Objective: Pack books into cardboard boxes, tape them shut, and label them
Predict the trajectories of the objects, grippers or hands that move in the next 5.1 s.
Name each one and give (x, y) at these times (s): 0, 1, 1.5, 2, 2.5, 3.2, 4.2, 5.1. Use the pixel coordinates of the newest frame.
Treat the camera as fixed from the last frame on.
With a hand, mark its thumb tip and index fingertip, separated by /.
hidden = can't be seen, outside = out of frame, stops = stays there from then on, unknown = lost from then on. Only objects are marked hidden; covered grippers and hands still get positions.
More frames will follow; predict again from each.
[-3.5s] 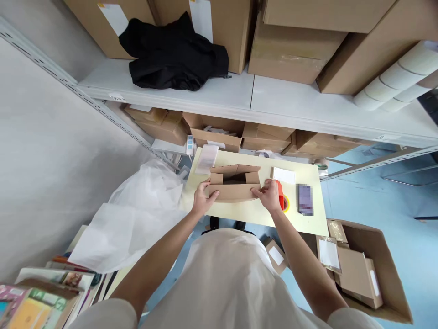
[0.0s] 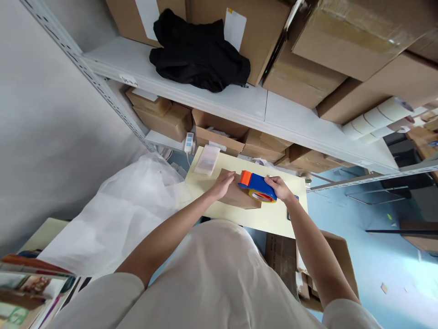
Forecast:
small brown cardboard box: (237, 193) (237, 193) (237, 193) (236, 193) (241, 193) (251, 187) (250, 188) (247, 190)
blue and orange tape dispenser: (257, 186) (258, 188) (252, 186) (251, 187) (252, 185) (282, 195) (280, 196) (278, 209)
left hand: (234, 176)/(239, 175) (236, 180)/(235, 184) (215, 178)/(210, 182) (217, 183)/(214, 180) (225, 202)/(229, 168) (229, 201)/(232, 172) (266, 211)/(264, 198) (224, 197)/(221, 180)
right hand: (264, 178)/(267, 189) (263, 181)/(266, 191) (258, 179)/(261, 189) (255, 180)/(260, 189) (254, 180)/(262, 190) (282, 192)/(286, 199) (276, 195)/(279, 200) (256, 207)/(263, 192)

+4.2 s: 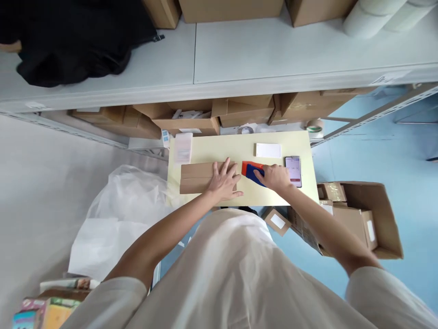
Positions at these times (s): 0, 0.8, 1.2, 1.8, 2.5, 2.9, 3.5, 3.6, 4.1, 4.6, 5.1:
small brown cardboard box: (207, 178) (202, 182) (205, 190) (210, 184) (212, 183) (214, 181) (217, 173) stops
blue and orange tape dispenser: (256, 173) (263, 184) stops
left hand: (242, 194)/(240, 178) (183, 196)/(184, 175) (184, 176)/(195, 171) (197, 203)/(195, 186) (188, 173)/(188, 178) (187, 177)/(188, 169) (204, 188)/(198, 170) (203, 186)/(198, 169) (198, 182)/(198, 165) (214, 192)/(196, 163) (215, 189)/(196, 163)
right hand: (253, 171)/(262, 173) (230, 193)/(236, 172) (230, 176)/(236, 167) (230, 210)/(239, 190) (239, 175)/(241, 178) unknown

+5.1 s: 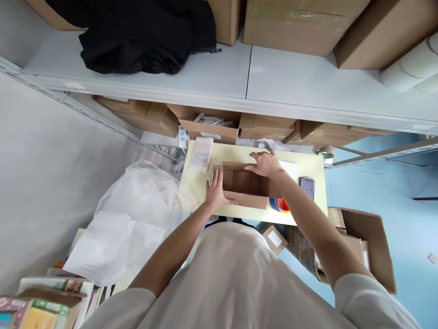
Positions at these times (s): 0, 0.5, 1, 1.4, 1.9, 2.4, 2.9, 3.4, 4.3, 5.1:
book in white wrapping: (201, 154) (201, 154) (201, 154) (202, 153) (214, 160) (236, 170) (243, 188) stops
left hand: (235, 200)/(221, 170) (235, 201)/(222, 170) (232, 200)/(220, 171) (196, 163)/(189, 158) unknown
right hand: (244, 165)/(251, 157) (238, 154)/(245, 159) (253, 200)/(274, 182) (249, 201)/(271, 184) (248, 202)/(272, 183) (248, 201)/(271, 184) (251, 201)/(270, 179) unknown

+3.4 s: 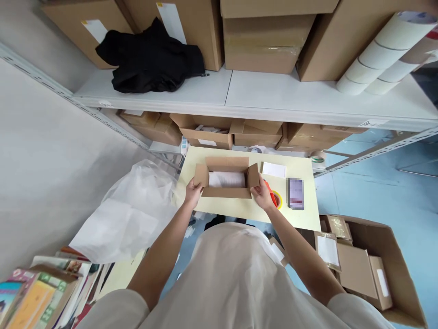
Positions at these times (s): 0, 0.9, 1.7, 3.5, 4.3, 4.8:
small brown cardboard box: (227, 178) (226, 183) (226, 179) (228, 184) (222, 189) (221, 186)
blue and orange tape dispenser: (274, 196) (274, 196) (274, 196) (270, 174) (237, 180) (236, 182)
left hand: (204, 182)/(201, 176) (213, 208)/(213, 184) (210, 185)/(201, 177) (221, 195)/(221, 179) (216, 171)/(220, 171) (207, 175)/(207, 181)

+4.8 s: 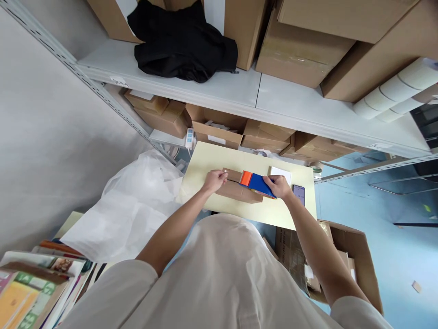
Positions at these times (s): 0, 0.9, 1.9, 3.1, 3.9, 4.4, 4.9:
small brown cardboard box: (240, 187) (240, 187) (244, 186) (226, 179) (226, 179) (232, 183) (233, 182)
blue and orange tape dispenser: (257, 185) (257, 185) (279, 195) (269, 190) (275, 200) stops
left hand: (225, 175)/(225, 181) (219, 182)/(215, 179) (231, 197)/(234, 171) (244, 201)/(247, 186) (209, 178)/(203, 169) (217, 184)/(215, 172) (219, 179)/(217, 176)
right hand: (263, 177)/(273, 188) (262, 176)/(271, 188) (283, 188)/(289, 199) (254, 184)/(256, 187) (263, 205)/(271, 193) (250, 190)/(251, 184) (250, 192)/(249, 186)

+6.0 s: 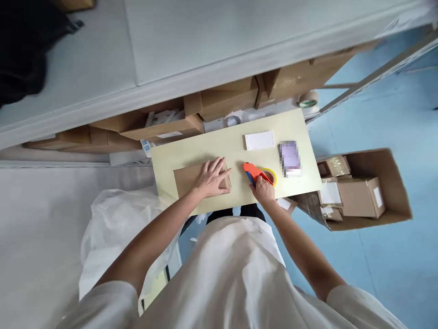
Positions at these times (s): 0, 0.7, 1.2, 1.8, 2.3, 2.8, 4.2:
small brown cardboard box: (201, 180) (218, 178) (218, 178) (218, 178) (210, 179) (209, 183) (204, 177)
blue and orange tape dispenser: (259, 175) (263, 179) (257, 182) (255, 177) (247, 208) (239, 206) (232, 170)
left hand: (228, 192)/(231, 170) (264, 167)/(260, 167) (250, 159)/(250, 169) (244, 165)/(239, 164) (225, 171)/(224, 161) (223, 173)/(229, 156) (213, 165)/(214, 152)
right hand: (251, 186)/(256, 180) (269, 185)/(266, 185) (263, 189)/(261, 191) (261, 176)/(254, 186) (249, 202)/(245, 212) (242, 200)/(236, 207) (235, 174)/(232, 161)

